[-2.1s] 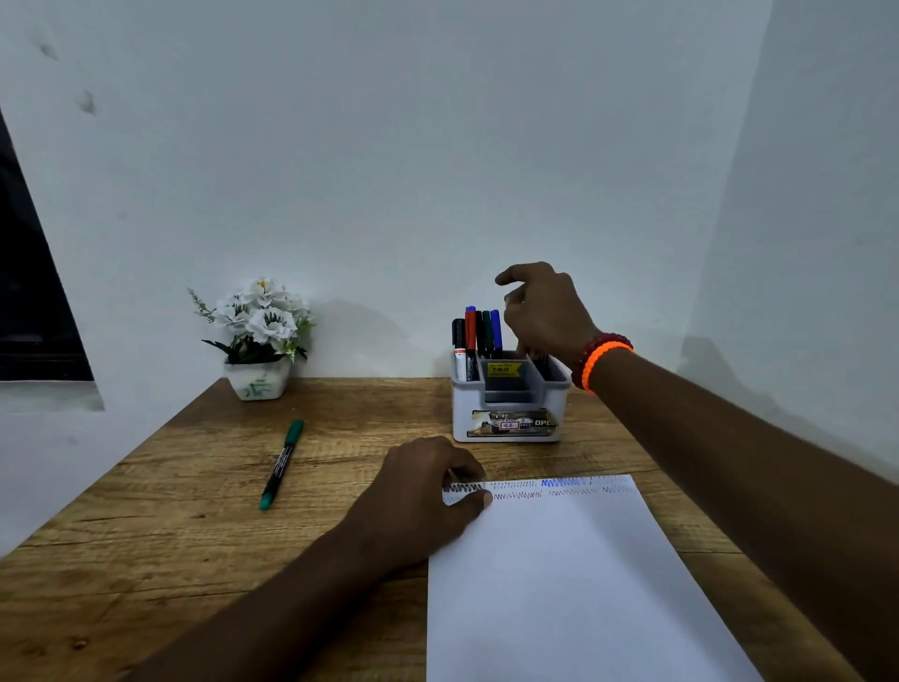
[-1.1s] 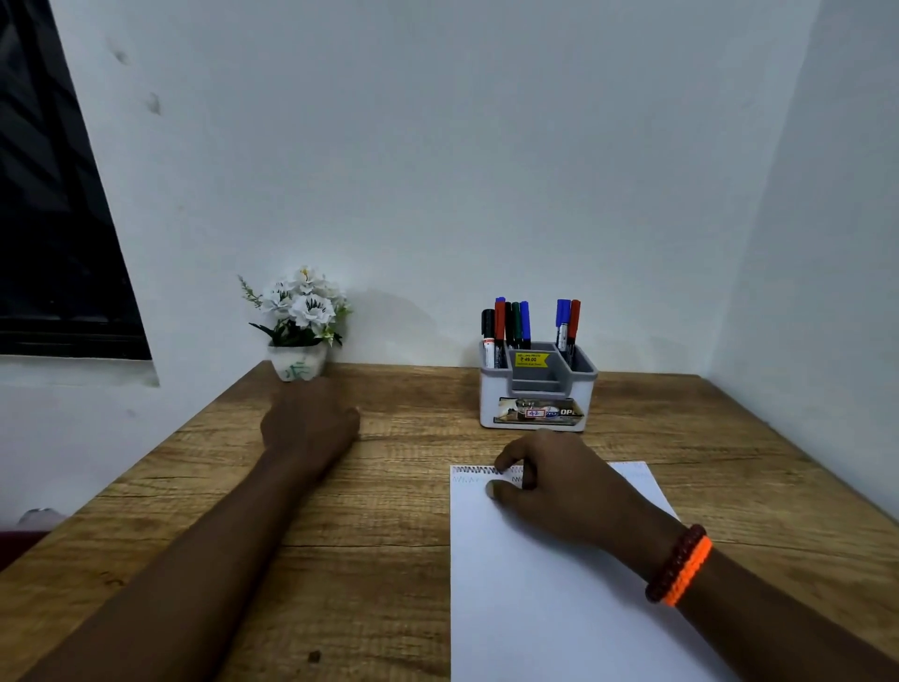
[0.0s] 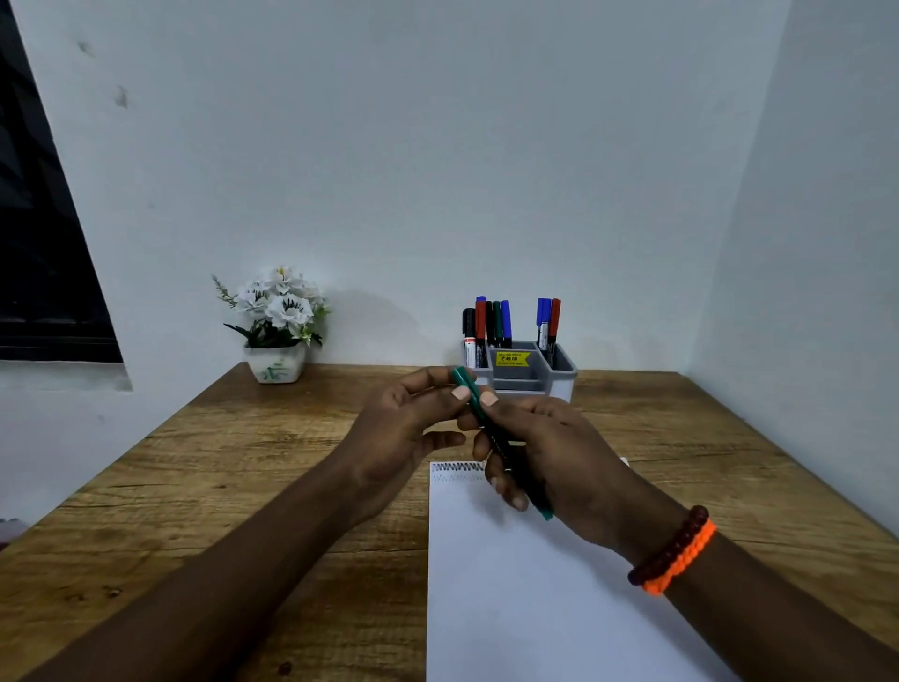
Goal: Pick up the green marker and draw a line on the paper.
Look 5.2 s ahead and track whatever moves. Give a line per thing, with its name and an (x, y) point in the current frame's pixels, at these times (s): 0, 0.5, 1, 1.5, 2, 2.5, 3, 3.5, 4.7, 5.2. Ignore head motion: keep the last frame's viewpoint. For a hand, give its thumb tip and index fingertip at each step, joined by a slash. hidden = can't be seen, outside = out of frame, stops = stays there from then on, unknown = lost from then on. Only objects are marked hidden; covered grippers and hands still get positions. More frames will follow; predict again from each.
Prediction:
green marker with black barrel: (503, 444) (509, 443) (514, 463) (497, 401) (487, 435) (480, 436) (478, 438) (481, 437) (487, 442) (490, 438)
green marker cap: (466, 385) (461, 391) (403, 412) (401, 432) stops
left hand: (463, 394)/(472, 381) (466, 397)/(471, 389) (398, 382)/(423, 383) (451, 459)/(430, 452) (448, 463)/(431, 449) (443, 460)/(430, 447) stops
right hand: (485, 398)/(460, 432) (486, 402)/(466, 425) (484, 436)/(485, 414) (472, 414)/(471, 419) (456, 456)/(455, 473) (446, 457)/(452, 482) (445, 461)/(454, 483) (445, 458)/(456, 475) (439, 458)/(458, 461) (442, 458)/(465, 463)

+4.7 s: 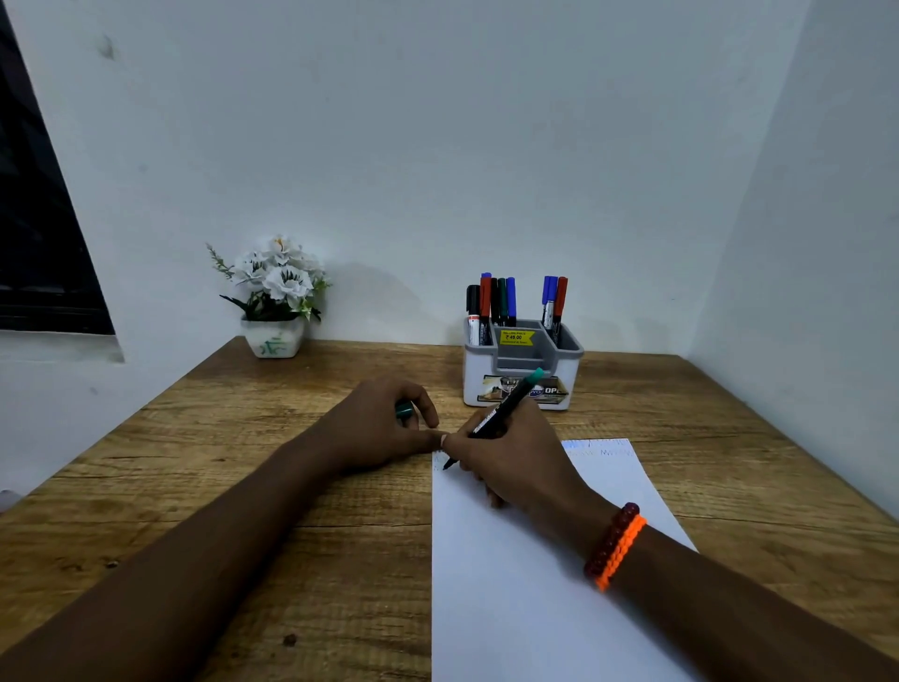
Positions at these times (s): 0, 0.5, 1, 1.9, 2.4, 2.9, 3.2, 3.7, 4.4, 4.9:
green marker with black barrel: (494, 419) (497, 416) (499, 414) (504, 413) (507, 413) (510, 412) (513, 412) (515, 414) (520, 413) (524, 413)
right hand: (443, 435)/(462, 439) (446, 435)/(468, 441) (442, 431)/(467, 438) (444, 433)/(472, 448) (449, 431)/(476, 439) (456, 430)/(484, 428) (461, 431)/(485, 439) (462, 432)/(485, 437) (477, 432)/(493, 444) (479, 431)/(495, 437)

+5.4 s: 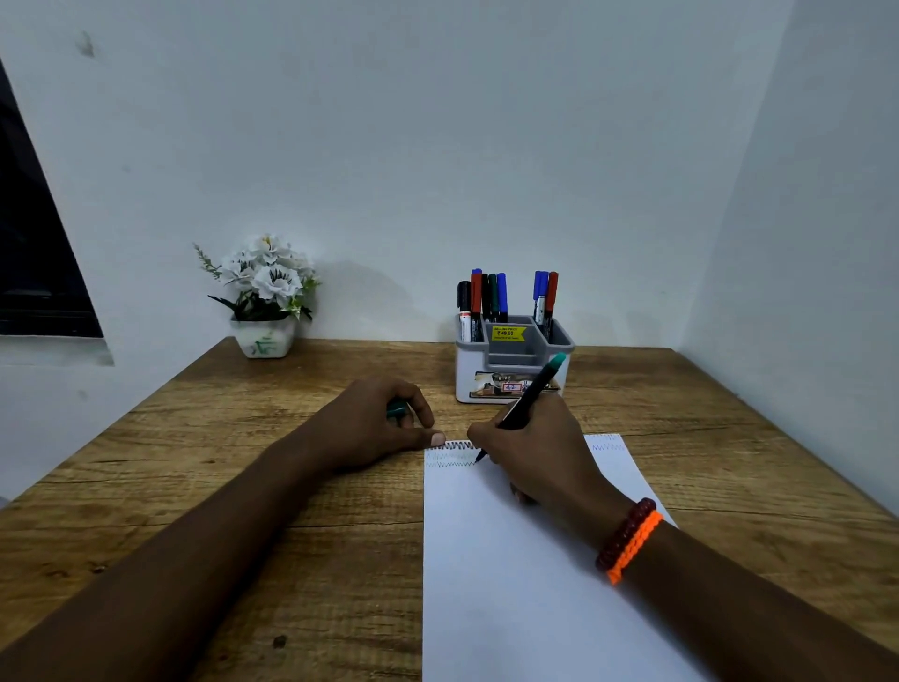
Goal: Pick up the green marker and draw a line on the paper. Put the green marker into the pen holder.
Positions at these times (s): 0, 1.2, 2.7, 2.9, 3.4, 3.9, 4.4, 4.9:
green marker with black barrel: (520, 408) (543, 397) (540, 381) (529, 382) (529, 392) (515, 382) (483, 440) (585, 273)
green marker cap: (398, 409) (389, 392) (464, 392) (466, 392) (474, 400) (463, 385) (474, 382) (605, 224)
left hand: (444, 438)/(430, 426) (417, 397)/(416, 383) (460, 406)/(460, 386) (465, 405)/(466, 384) (464, 408)/(467, 390) (448, 390)/(456, 380) (442, 368)/(453, 384) (466, 420)/(465, 416)
right hand: (473, 428)/(492, 431) (502, 416)/(499, 427) (506, 379)/(499, 387) (492, 382)/(496, 387) (491, 393)/(493, 393) (512, 368)/(508, 382) (484, 450)/(478, 367) (592, 247)/(614, 210)

